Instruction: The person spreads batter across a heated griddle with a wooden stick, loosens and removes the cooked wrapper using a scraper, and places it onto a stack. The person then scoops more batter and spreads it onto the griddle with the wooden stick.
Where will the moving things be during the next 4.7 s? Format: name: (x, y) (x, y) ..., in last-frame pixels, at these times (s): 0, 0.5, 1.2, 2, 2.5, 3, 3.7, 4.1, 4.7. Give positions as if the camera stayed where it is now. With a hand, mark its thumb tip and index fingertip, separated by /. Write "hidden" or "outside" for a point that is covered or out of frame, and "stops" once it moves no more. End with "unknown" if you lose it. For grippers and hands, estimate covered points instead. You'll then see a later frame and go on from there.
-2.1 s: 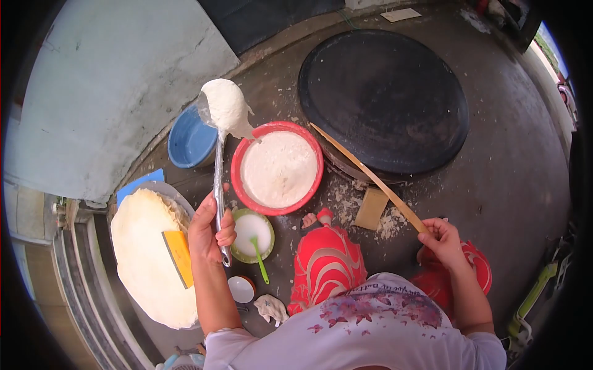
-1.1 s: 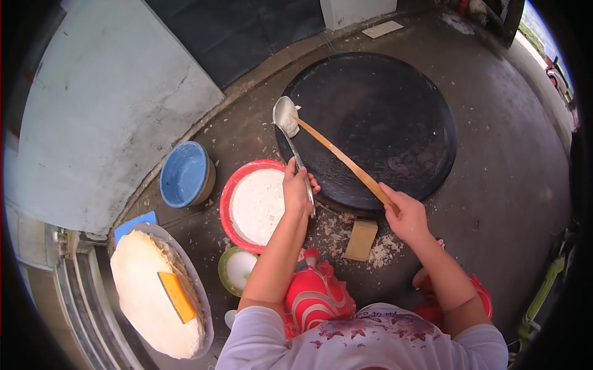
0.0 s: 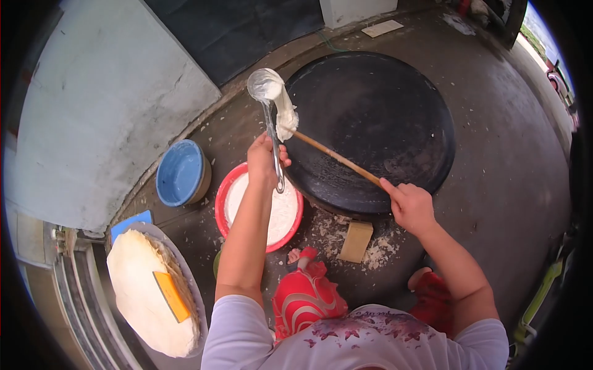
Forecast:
metal ladle: (270, 122) (244, 91) (244, 228) (260, 235) (262, 234) (262, 234) (262, 235) stops
long wooden spreading stick: (346, 162) (324, 146) (319, 150) (345, 99) (332, 114) (371, 93) (390, 93) (395, 91) (400, 95)
left hand: (273, 139)/(278, 131) (240, 120)/(259, 95) (241, 250)/(249, 236) (258, 253)/(264, 243) (261, 250)/(267, 242) (260, 252)/(266, 244) (259, 251)/(265, 242) (257, 255)/(262, 246) (254, 253)/(253, 252)
right hand: (397, 201)/(385, 182) (361, 170)/(350, 152) (359, 167)/(349, 149) (362, 126)/(356, 110) (351, 130)/(347, 114) (381, 123)/(378, 106) (394, 125)/(398, 107) (398, 120)/(404, 106) (404, 125)/(411, 108)

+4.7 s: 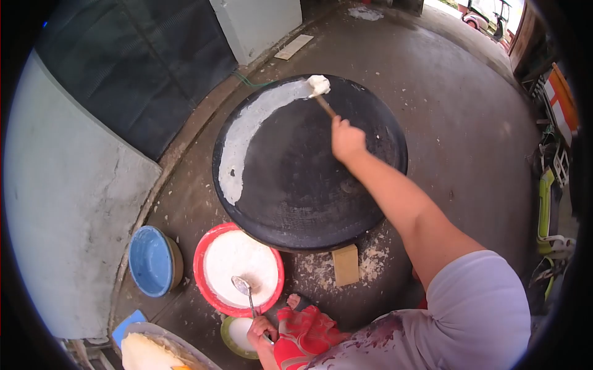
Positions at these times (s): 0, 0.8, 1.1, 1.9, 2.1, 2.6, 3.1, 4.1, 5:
metal ladle: (251, 303) (225, 323) (235, 319) (235, 319) (234, 319) (236, 319) (237, 319) (235, 324) (230, 334)
long wooden spreading stick: (332, 113) (373, 111) (367, 115) (338, 132) (329, 141) (326, 140) (313, 169) (324, 210) (283, 266)
left hand: (254, 318)/(252, 319) (234, 341)/(232, 350) (239, 340)/(240, 341) (248, 338)/(249, 326) (246, 338)/(246, 324) (249, 337)/(249, 324) (249, 338)/(250, 325) (245, 339)/(247, 330) (240, 347)/(242, 339)
right hand: (346, 141)/(346, 121) (388, 125)/(381, 119) (377, 126)/(368, 121) (350, 143)/(345, 137) (350, 151)/(344, 143) (339, 153)/(332, 146) (336, 172)/(326, 166) (351, 217)/(341, 210) (297, 290)/(291, 261)

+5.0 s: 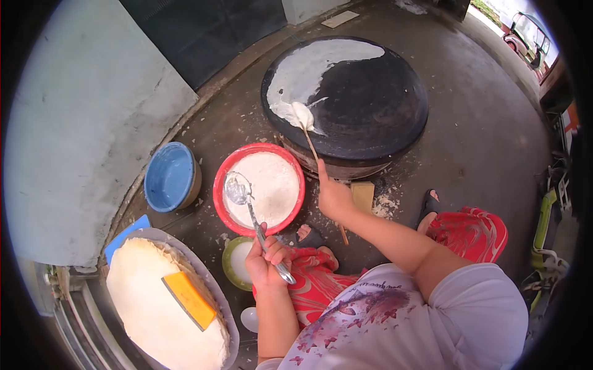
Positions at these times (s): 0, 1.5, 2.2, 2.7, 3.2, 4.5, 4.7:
metal ladle: (253, 217) (256, 216) (264, 215) (271, 211) (282, 197) (297, 169) (296, 165)
long wooden spreading stick: (318, 162) (358, 171) (398, 158) (421, 144) (425, 134) (420, 89) (427, 75)
left hand: (258, 236)/(264, 225) (259, 233)/(266, 224) (266, 229)/(272, 221) (272, 224)/(279, 216) (282, 214)/(290, 205) (299, 187)/(304, 176) (299, 186)/(305, 175)
right hand: (324, 190)/(326, 159) (357, 200)/(362, 170) (402, 183)/(402, 159) (428, 165)/(425, 149) (436, 154)/(431, 140) (439, 97)/(429, 86) (440, 86)/(431, 75)

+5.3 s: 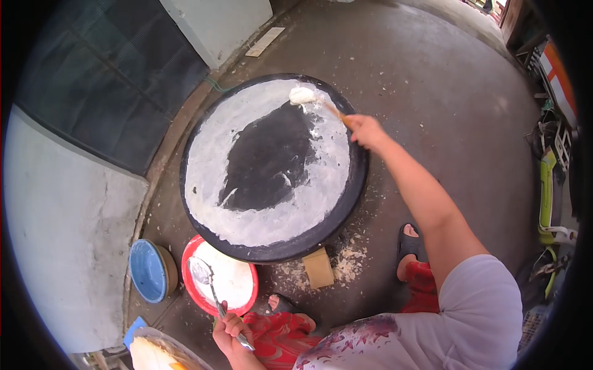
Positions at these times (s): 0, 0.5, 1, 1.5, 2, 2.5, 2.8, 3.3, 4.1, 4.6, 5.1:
metal ladle: (214, 295) (211, 309) (210, 312) (207, 313) (207, 314) (206, 317) (207, 320) (208, 322) (210, 320) stops
long wooden spreading stick: (347, 120) (325, 135) (313, 138) (276, 166) (308, 157) (294, 196) (258, 238) (288, 200) (318, 170) (346, 167) (353, 165)
left hand: (224, 315)/(225, 302) (220, 326)/(221, 315) (218, 329)/(219, 319) (216, 328)/(218, 319) (218, 331)/(220, 321) (216, 332)/(218, 325) (218, 335)/(219, 327) (219, 336)/(221, 329) (219, 334)/(221, 328) stops
right hand: (351, 125)/(344, 120) (342, 142)/(337, 134) (315, 153)/(310, 146) (288, 167)/(283, 161) (314, 175)/(308, 168) (313, 200)/(302, 192) (287, 247)/(271, 235) (310, 221)/(299, 207) (334, 193)/(330, 182) (361, 192)/(359, 176) (372, 172)/(364, 164)

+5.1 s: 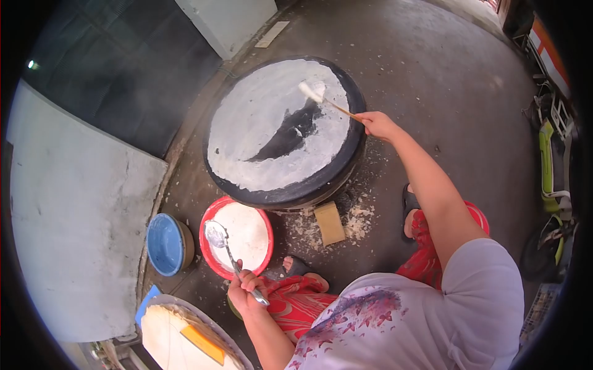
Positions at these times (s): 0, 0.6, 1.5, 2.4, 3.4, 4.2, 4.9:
metal ladle: (231, 256) (232, 262) (222, 275) (220, 286) (230, 280) (240, 271) (264, 263)
long wooden spreading stick: (352, 116) (346, 134) (292, 171) (295, 205) (360, 150) (353, 163) (339, 186)
left hand: (239, 272)/(241, 262) (241, 273)/(243, 263) (235, 276)/(238, 268) (233, 280)/(236, 272) (237, 278)/(242, 269) (241, 273)/(246, 264) (264, 263)/(273, 254)
right hand: (368, 120)/(361, 115) (354, 140)/(349, 134) (308, 174)/(302, 168) (319, 218)/(307, 199) (374, 178)/(368, 156) (370, 170)/(364, 162) (358, 199)/(352, 189)

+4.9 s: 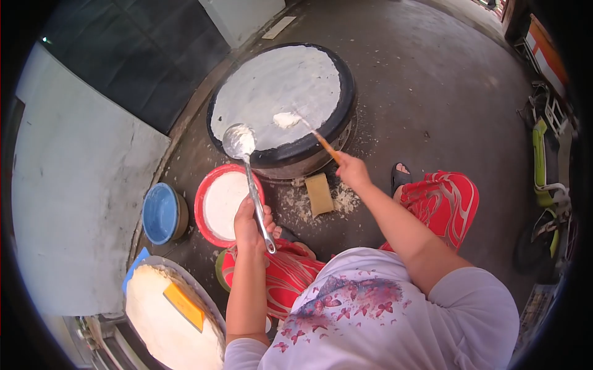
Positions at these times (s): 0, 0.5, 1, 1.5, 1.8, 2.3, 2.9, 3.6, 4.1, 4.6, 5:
metal ladle: (250, 176) (266, 152) (225, 142) (217, 222) (234, 223) stops
long wooden spreading stick: (327, 147) (302, 161) (302, 161) (321, 146) (326, 129) (329, 100) (333, 92) (348, 112) (349, 115) (358, 112) (290, 141)
left hand: (252, 199)/(260, 192) (277, 169)/(280, 166) (221, 174)/(234, 156) (213, 228)/(222, 226) (220, 230)/(225, 231) (235, 151)/(241, 148) (258, 146)/(265, 144) (257, 151)/(265, 147) (256, 153)/(263, 148) (258, 151)/(267, 147) (264, 152)/(270, 148)
right hand: (344, 159)/(339, 151) (316, 174)/(312, 164) (317, 175)/(313, 168) (338, 175)/(334, 141) (345, 157)/(340, 136) (339, 111)/(334, 105) (342, 104)/(340, 97) (363, 129)/(359, 122) (364, 135)/(359, 127) (372, 129)/(367, 121) (317, 165)/(310, 146)

